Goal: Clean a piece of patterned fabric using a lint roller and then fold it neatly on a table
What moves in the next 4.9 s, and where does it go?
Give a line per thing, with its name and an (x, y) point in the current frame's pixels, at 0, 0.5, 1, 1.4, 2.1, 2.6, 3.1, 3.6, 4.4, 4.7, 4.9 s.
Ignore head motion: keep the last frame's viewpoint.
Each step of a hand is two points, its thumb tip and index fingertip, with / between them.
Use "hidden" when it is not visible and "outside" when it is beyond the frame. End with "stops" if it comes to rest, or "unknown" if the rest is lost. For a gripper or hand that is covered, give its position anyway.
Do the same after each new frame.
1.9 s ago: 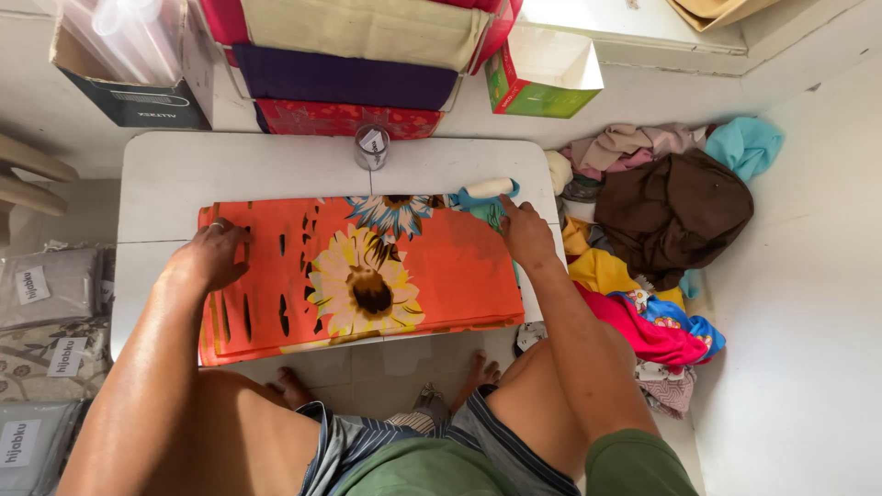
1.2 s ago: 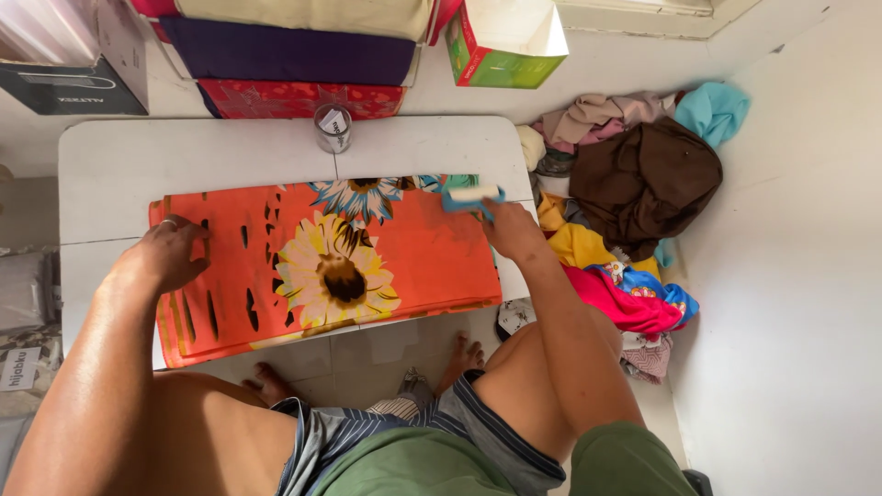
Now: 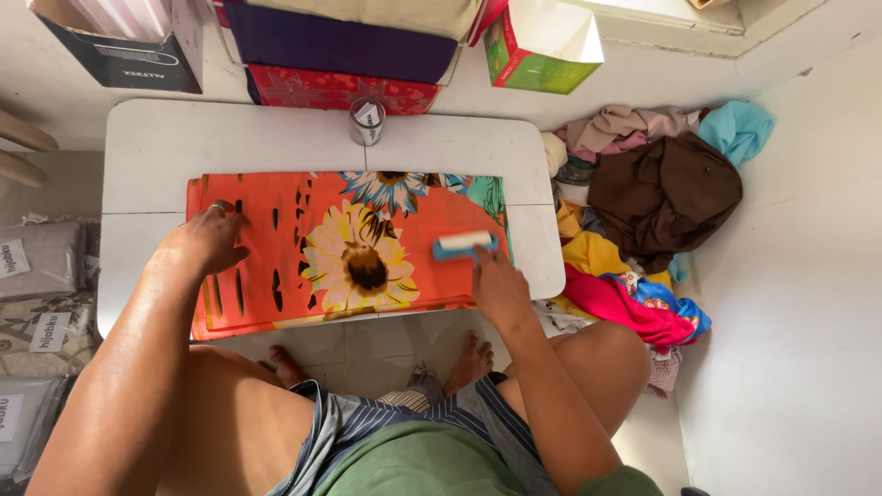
blue lint roller: (469, 248) (459, 230) (445, 289) (424, 182) (404, 295) (379, 184) (399, 316) (334, 290) (396, 241) (261, 245) (217, 250)
left hand: (243, 252)/(246, 227) (243, 257)/(236, 233) (246, 260)/(237, 237) (239, 265)/(231, 242) (245, 261)/(239, 231) (235, 269)/(238, 234) (230, 263)/(234, 258) (223, 293)/(223, 270) (195, 253)/(196, 249) (181, 246)/(186, 234) (175, 242)/(180, 225)
right hand: (479, 266)/(474, 248) (462, 255)/(461, 235) (453, 310)/(451, 289) (427, 207)/(430, 185) (415, 326)/(411, 299) (378, 209)/(385, 184) (418, 342)/(411, 315) (361, 294)/(335, 277) (427, 243)/(406, 231) (295, 247)/(264, 229) (252, 252)/(226, 236)

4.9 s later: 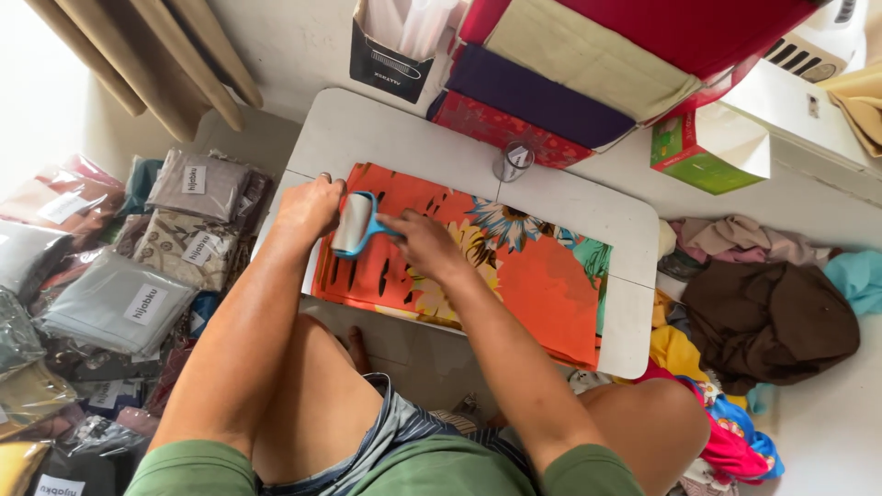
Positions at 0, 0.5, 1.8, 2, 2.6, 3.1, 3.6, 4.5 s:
blue lint roller: (364, 226) (435, 209) (695, 181) (744, 175) stops
left hand: (329, 207)/(335, 195) (331, 201)/(340, 194) (383, 222)/(388, 196) (382, 219)/(382, 199) (397, 202)/(418, 176) (380, 191)/(388, 182) (369, 181)/(381, 169) (342, 282)/(349, 276)
right hand: (391, 237)/(376, 217) (464, 216)/(443, 197) (731, 196)/(807, 150) (699, 216)/(728, 182) (589, 274)/(592, 239) (592, 255)/(592, 245) (625, 248)/(624, 238) (602, 323)/(593, 317)

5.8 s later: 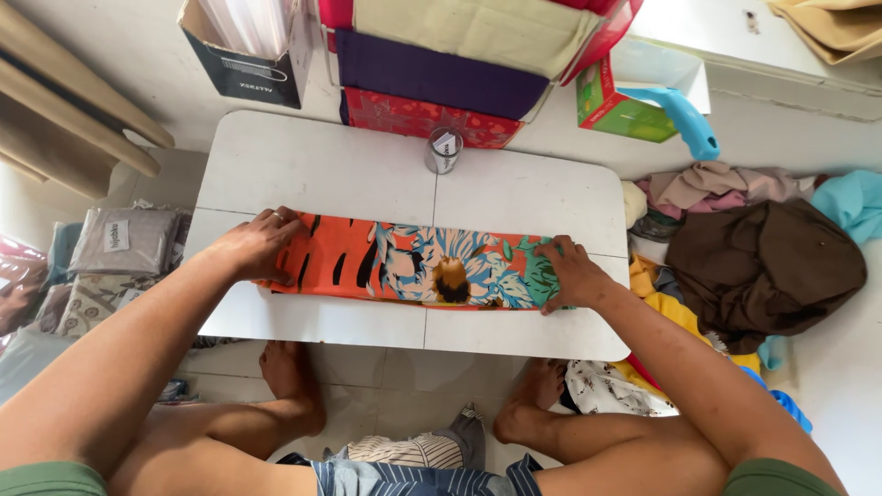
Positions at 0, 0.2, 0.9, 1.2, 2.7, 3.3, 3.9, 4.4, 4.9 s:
orange floral fabric: (419, 263) (419, 263) (417, 263) (416, 247) (405, 251) stops
blue lint roller: (673, 110) (673, 110) (673, 110) (673, 110) (714, 47) (555, 243) (576, 242) (556, 242) (601, 247)
left hand: (286, 288)/(294, 237) (284, 284)/(296, 238) (306, 220)/(311, 212) (299, 205)/(303, 201) (306, 229)/(307, 198) (296, 271)/(305, 242) (291, 259)/(300, 230) (295, 262)/(303, 245) (279, 269)/(286, 253)
right hand: (543, 316)/(537, 256) (528, 297)/(535, 254) (549, 243)/(548, 236) (549, 232)/(549, 227) (704, 96)/(757, 51) (586, 251)/(569, 234) (608, 253)/(591, 235) (588, 252)/(575, 232) (629, 252)/(608, 235)

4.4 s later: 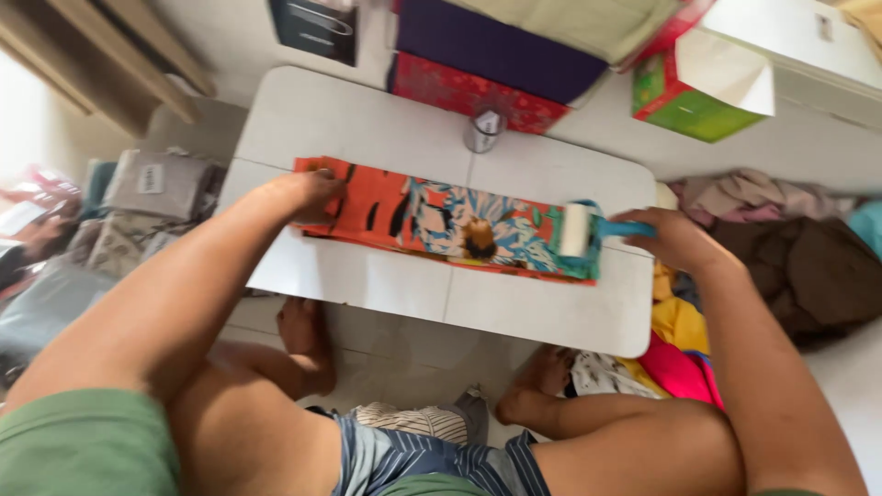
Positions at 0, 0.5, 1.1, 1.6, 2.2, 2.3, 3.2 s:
blue lint roller: (591, 230) (635, 240) (622, 237) (503, 242) (385, 217) (354, 208) (404, 183)
left hand: (329, 220)/(337, 205) (312, 226)/(319, 211) (308, 239)/(320, 233) (317, 204)/(323, 196) (310, 184)/(332, 182) (305, 182)/(331, 183) (280, 192)/(295, 189)
right hand: (624, 243)/(613, 221) (665, 247)/(645, 228) (652, 247)/(634, 225) (520, 247)/(506, 228) (381, 218)/(372, 201) (359, 217)/(350, 198) (407, 181)/(393, 166)

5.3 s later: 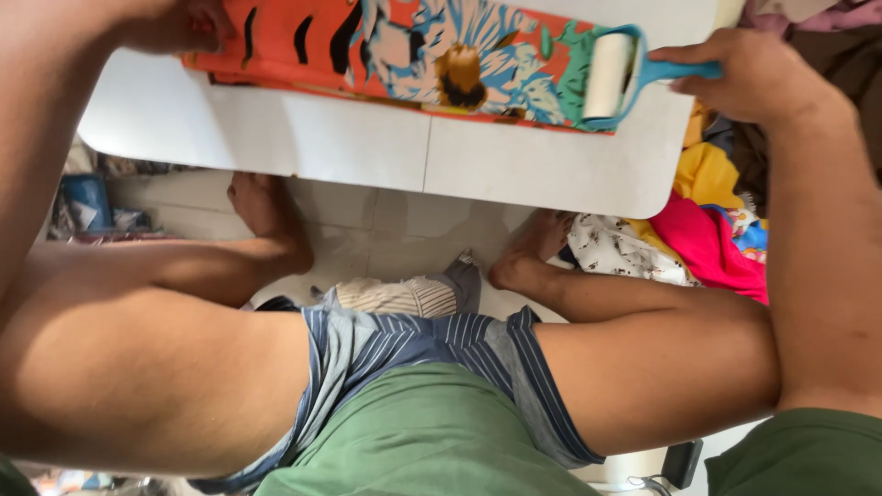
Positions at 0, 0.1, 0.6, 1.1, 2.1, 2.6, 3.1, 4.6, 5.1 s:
blue lint roller: (634, 73) (602, 75) (618, 70) (640, 61) (616, 37) (593, 33) (664, 47) outside outside
left hand: (179, 53)/(194, 40) (204, 53)/(215, 43) (213, 61)/(227, 50) (211, 55)/(222, 48) (208, 58)/(221, 49) (212, 85)/(231, 70) (205, 77)/(220, 78) (190, 58)/(212, 37) (193, 56)/(198, 52)
right hand: (677, 90)/(656, 53) (640, 92)/(623, 55) (660, 83)/(638, 53) (681, 77)/(658, 44) (657, 52)/(635, 20) (637, 50)/(619, 7) (707, 53)/(679, 25) outside outside

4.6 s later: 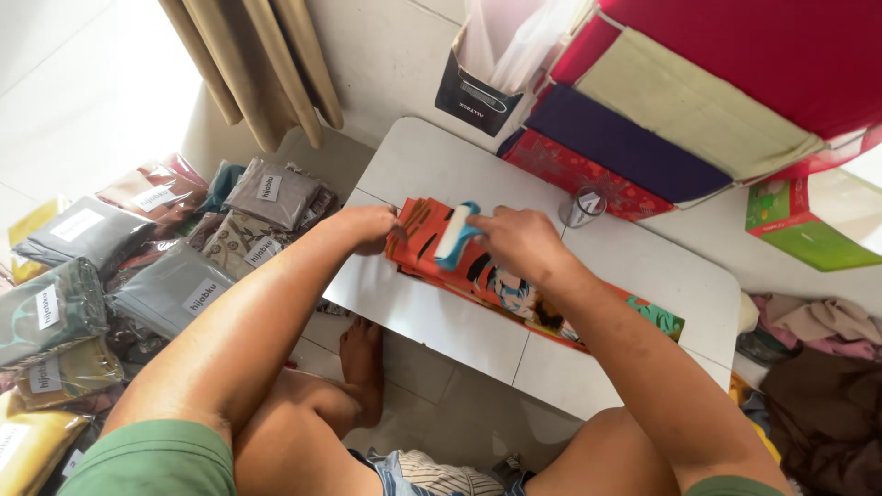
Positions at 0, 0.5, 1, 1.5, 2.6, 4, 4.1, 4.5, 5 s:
blue lint roller: (462, 233) (428, 221) (557, 271) (699, 334) (555, 306) (459, 231) (459, 233) (445, 230) (620, 305)
left hand: (382, 244)/(398, 235) (381, 243)/(383, 241) (410, 252)/(420, 235) (415, 246)/(416, 234) (432, 230)/(439, 233) (396, 224)/(410, 199) (397, 223)/(412, 196) (415, 227)/(433, 187) (402, 262)/(424, 221)
right hand: (480, 238)/(469, 219) (453, 222)/(437, 203) (588, 285)/(569, 261) (729, 347)/(711, 323) (580, 317)/(562, 294) (485, 232)/(473, 213) (484, 235)/(470, 217) (475, 239)/(459, 218) (649, 324)/(638, 299)

